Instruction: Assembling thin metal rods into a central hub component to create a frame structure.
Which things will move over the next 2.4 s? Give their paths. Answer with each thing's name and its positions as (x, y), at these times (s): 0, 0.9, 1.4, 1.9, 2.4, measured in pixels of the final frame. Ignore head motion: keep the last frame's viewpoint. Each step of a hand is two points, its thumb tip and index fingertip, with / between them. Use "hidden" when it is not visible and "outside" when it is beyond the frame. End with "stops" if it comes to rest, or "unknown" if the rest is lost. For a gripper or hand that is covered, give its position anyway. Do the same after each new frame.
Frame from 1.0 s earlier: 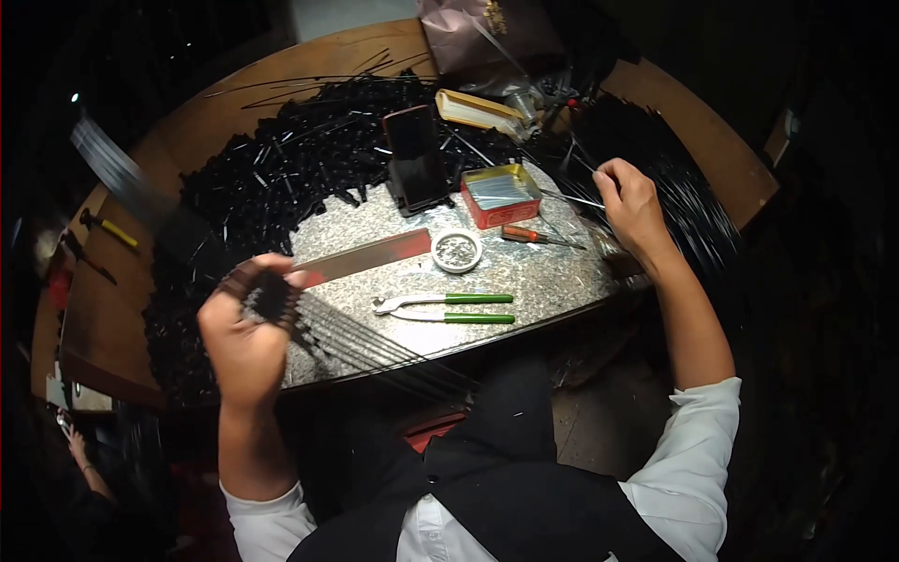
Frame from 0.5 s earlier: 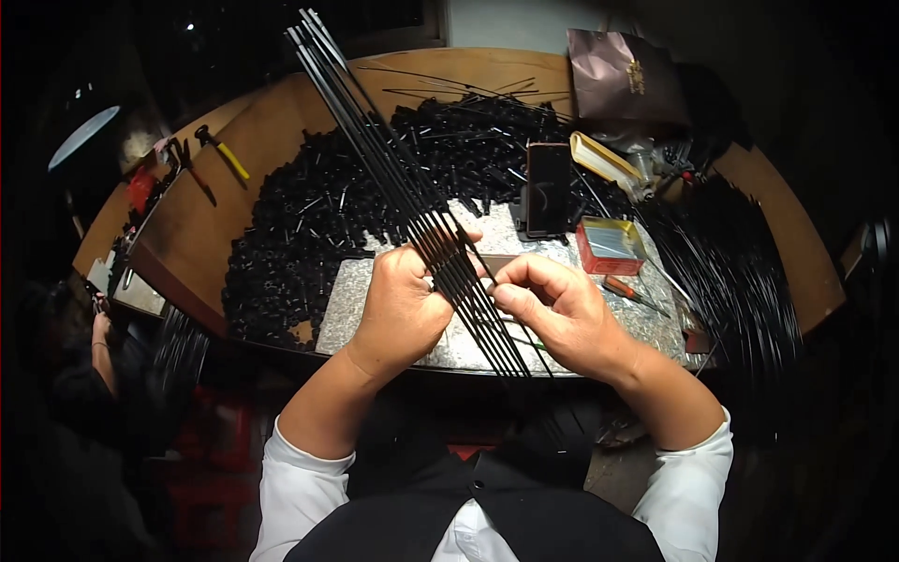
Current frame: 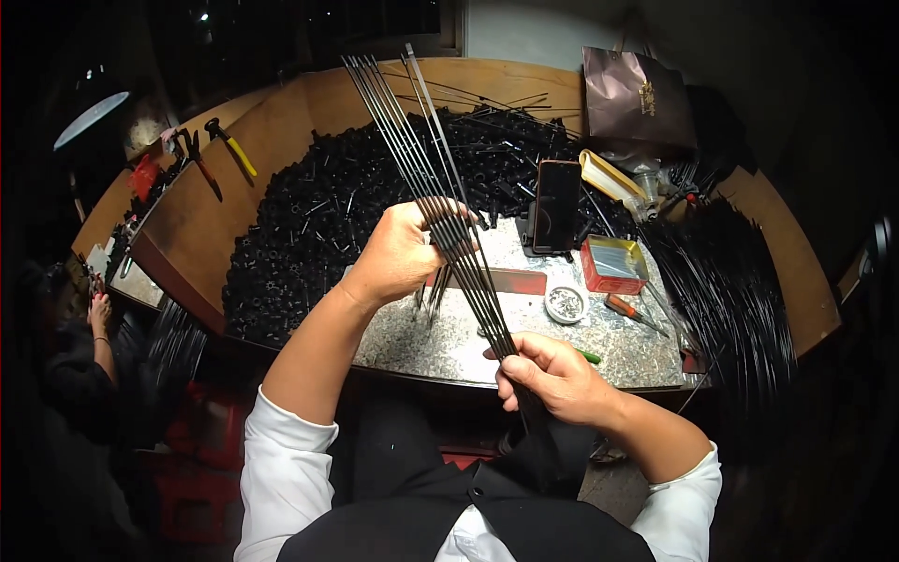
bundle of thin black metal ribs: (452, 242) (418, 370) (405, 271) (416, 266) (434, 384)
left hand: (475, 240)/(473, 220) (422, 398)/(452, 360) (421, 241)/(435, 258) (432, 235)/(440, 256) (453, 415)/(464, 354)
right hand: (505, 363)/(486, 363) (460, 416)/(464, 419) (449, 405)/(443, 411) (457, 402)/(455, 410) (465, 419)/(470, 411)

